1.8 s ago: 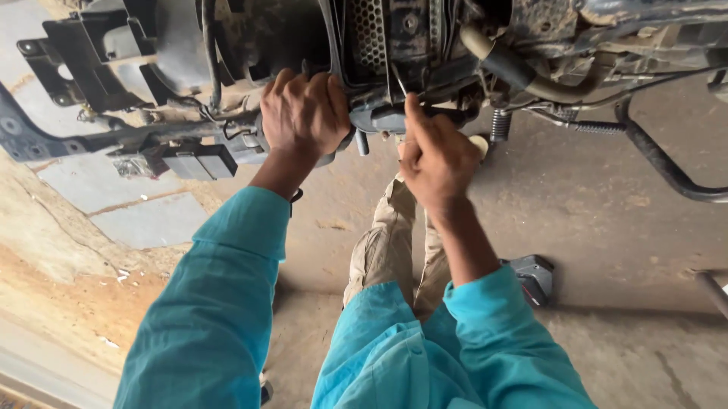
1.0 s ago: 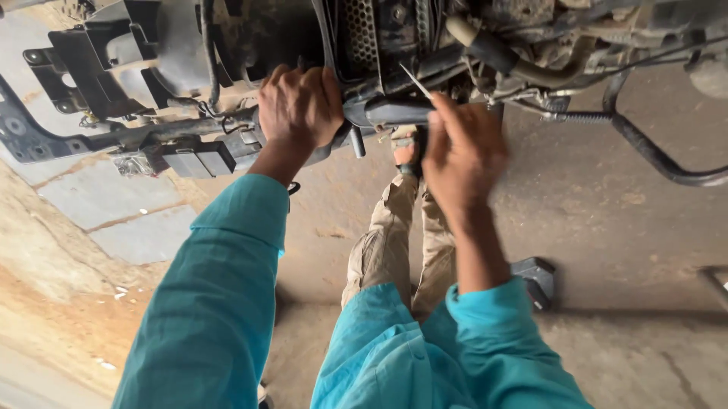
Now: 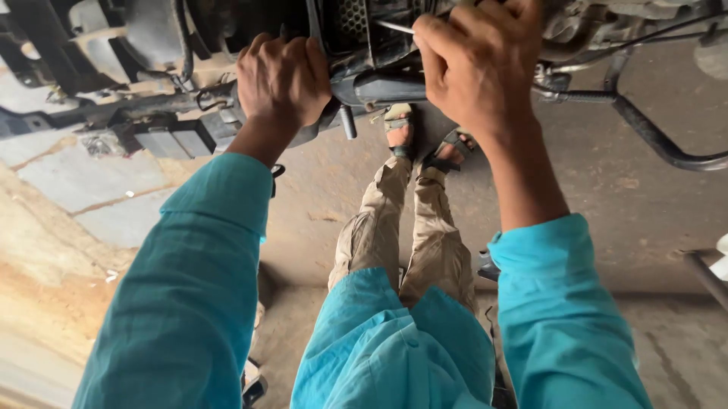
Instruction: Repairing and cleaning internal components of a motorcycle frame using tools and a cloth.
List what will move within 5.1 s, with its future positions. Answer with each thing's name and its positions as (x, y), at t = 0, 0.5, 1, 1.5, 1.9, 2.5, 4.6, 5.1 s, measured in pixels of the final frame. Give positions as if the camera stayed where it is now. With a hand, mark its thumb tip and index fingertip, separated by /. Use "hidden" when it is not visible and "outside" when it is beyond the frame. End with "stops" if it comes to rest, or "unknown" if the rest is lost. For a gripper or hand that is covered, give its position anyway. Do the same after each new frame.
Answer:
red-handled screwdriver: (413, 31) (407, 39) (394, 44) (399, 64) (411, 39) (404, 31) hidden (420, 50)
dark grey cloth: (313, 127) (302, 130) (299, 134) (297, 133) (292, 128) hidden hidden hidden
right hand: (431, 28)/(440, 56) (427, 56)/(419, 56) (430, 46)/(407, 39) (430, 68)/(410, 66) (439, 58)/(429, 57) (450, 30)/(425, 32) (430, 97)/(416, 52) (424, 115)/(416, 68)

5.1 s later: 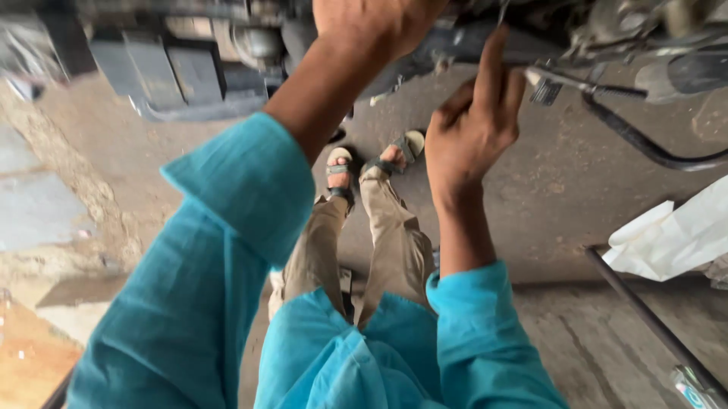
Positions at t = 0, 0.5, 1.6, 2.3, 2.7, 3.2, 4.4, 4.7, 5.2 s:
red-handled screwdriver: (502, 18) (521, 105) (526, 105) (524, 102) (525, 86) (535, 98) (497, 120) (447, 177) (495, 156)
dark grey cloth: hidden (442, 116) (438, 118) (442, 125) (435, 118) (439, 118) (416, 105) (414, 104) (442, 78)
right hand: (481, 96)/(499, 39) (483, 162)/(513, 112) (504, 155)/(531, 104) (496, 152)/(518, 108) (507, 144)/(525, 92) (516, 155)/(539, 102) (483, 158)/(502, 133) (437, 184)/(458, 173) (478, 168)/(500, 155)

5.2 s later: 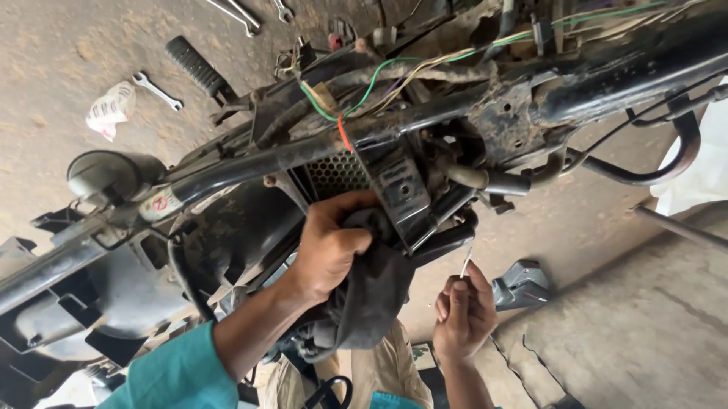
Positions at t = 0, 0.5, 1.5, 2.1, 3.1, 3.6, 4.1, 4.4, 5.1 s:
red-handled screwdriver: (464, 270) (420, 259) (481, 253) (493, 250) (486, 246) (489, 251) (493, 245) (489, 259) (497, 255)
dark grey cloth: (370, 290) (376, 297) (388, 311) (392, 309) (430, 300) (431, 303) (446, 293) (440, 310) (442, 307)
left hand: (365, 244)/(390, 208) (369, 255)/(399, 218) (374, 270)/(395, 228) (379, 269)/(392, 234) (414, 263)/(429, 200) (410, 261)/(427, 197) (431, 264)/(444, 194) (418, 258)/(436, 198) (423, 253)/(436, 193)
right hand: (458, 288)/(468, 267) (446, 278)/(436, 253) (486, 277)/(493, 258) (497, 273)/(509, 254) (491, 271)/(500, 251) (494, 270)/(504, 254) (498, 277)/(510, 256) (492, 285)/(505, 259) (502, 276)/(509, 260)

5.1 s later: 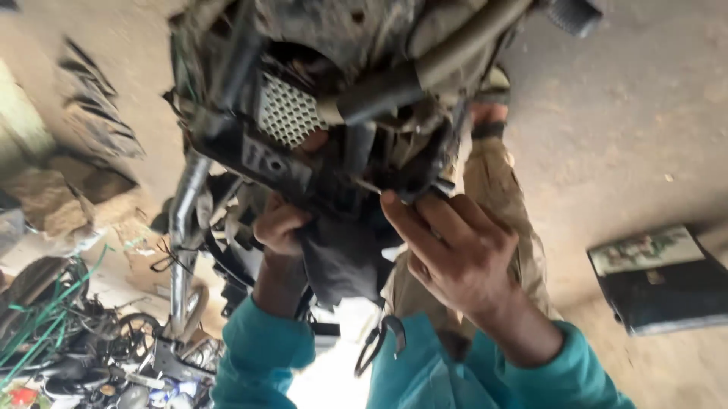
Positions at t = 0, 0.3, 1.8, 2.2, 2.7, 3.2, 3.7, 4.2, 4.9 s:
red-handled screwdriver: (380, 192) (385, 194) (362, 184) (353, 168) (394, 209) (454, 44) outside (475, 18) (357, 104)
dark grey cloth: (341, 257) (350, 255) (328, 248) (333, 236) (322, 259) (330, 251) (292, 250) (327, 221) (293, 210)
left hand: (295, 214)/(320, 133) (297, 210)/(320, 144) (286, 213)/(307, 136) (293, 208)/(302, 141) (289, 217)/(306, 153) (312, 213)/(290, 195) (300, 180)/(249, 170) (306, 101)/(262, 107) (270, 84)/(252, 116)
right hand: (413, 211)/(389, 197) (415, 214)/(394, 199) (390, 215)/(370, 193) (387, 220)/(369, 191) (410, 231)/(397, 210) (426, 65)/outside (418, 33)/outside (430, 49)/(474, 4) (370, 114)/(352, 109)

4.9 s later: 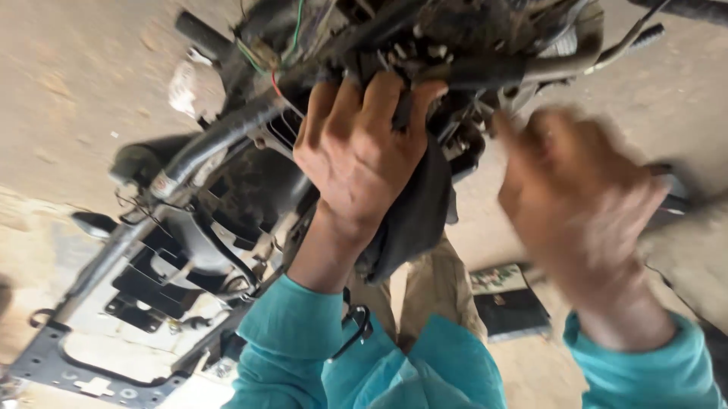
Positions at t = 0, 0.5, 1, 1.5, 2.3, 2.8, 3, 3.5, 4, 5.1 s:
red-handled screwdriver: (503, 116) (510, 145) (518, 126) (519, 124) (549, 110) (576, 168) (544, 150) (514, 121) (515, 131) (508, 117)
dark grey cloth: (407, 204) (387, 214) (412, 203) (422, 199) (431, 203) (418, 219) (410, 223) (411, 215) stops
left hand: (437, 71)/(391, 97) (423, 82)/(372, 108) (445, 85)/(386, 109) (446, 86)/(393, 109) (451, 90)/(401, 109) (444, 83)/(393, 101) (442, 85)/(389, 99) (446, 84)/(385, 108) (445, 89)/(384, 110) (433, 93)/(383, 121)
right hand: (513, 127)/(495, 118) (522, 146)/(520, 142) (534, 125)/(525, 124) (547, 106)/(541, 115) (564, 112)/(558, 110) (578, 173)/(583, 152) (555, 158)/(553, 154) (538, 136)/(520, 124) (536, 150)/(516, 124) (531, 141)/(508, 124)

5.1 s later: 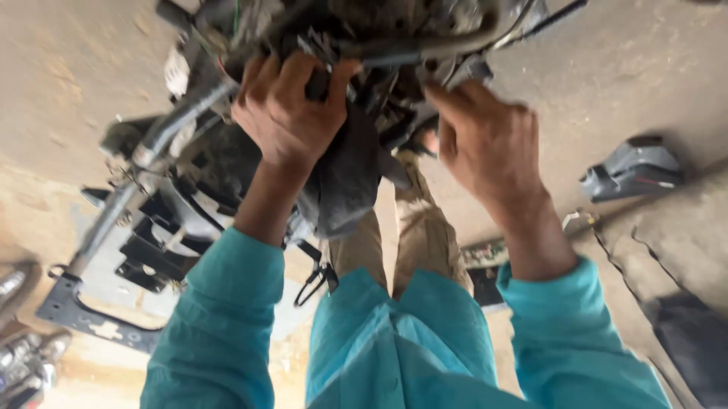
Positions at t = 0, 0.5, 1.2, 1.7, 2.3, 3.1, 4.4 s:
red-handled screwdriver: (425, 85) (423, 94) (417, 93) (421, 100) (419, 87) (426, 93) (434, 91)
right hand: (447, 107)/(426, 92) (449, 106)/(428, 97) (437, 116)/(423, 99) (448, 111)/(426, 100) (453, 98)/(426, 95) (459, 87)/(438, 96) (466, 83)/(438, 83)

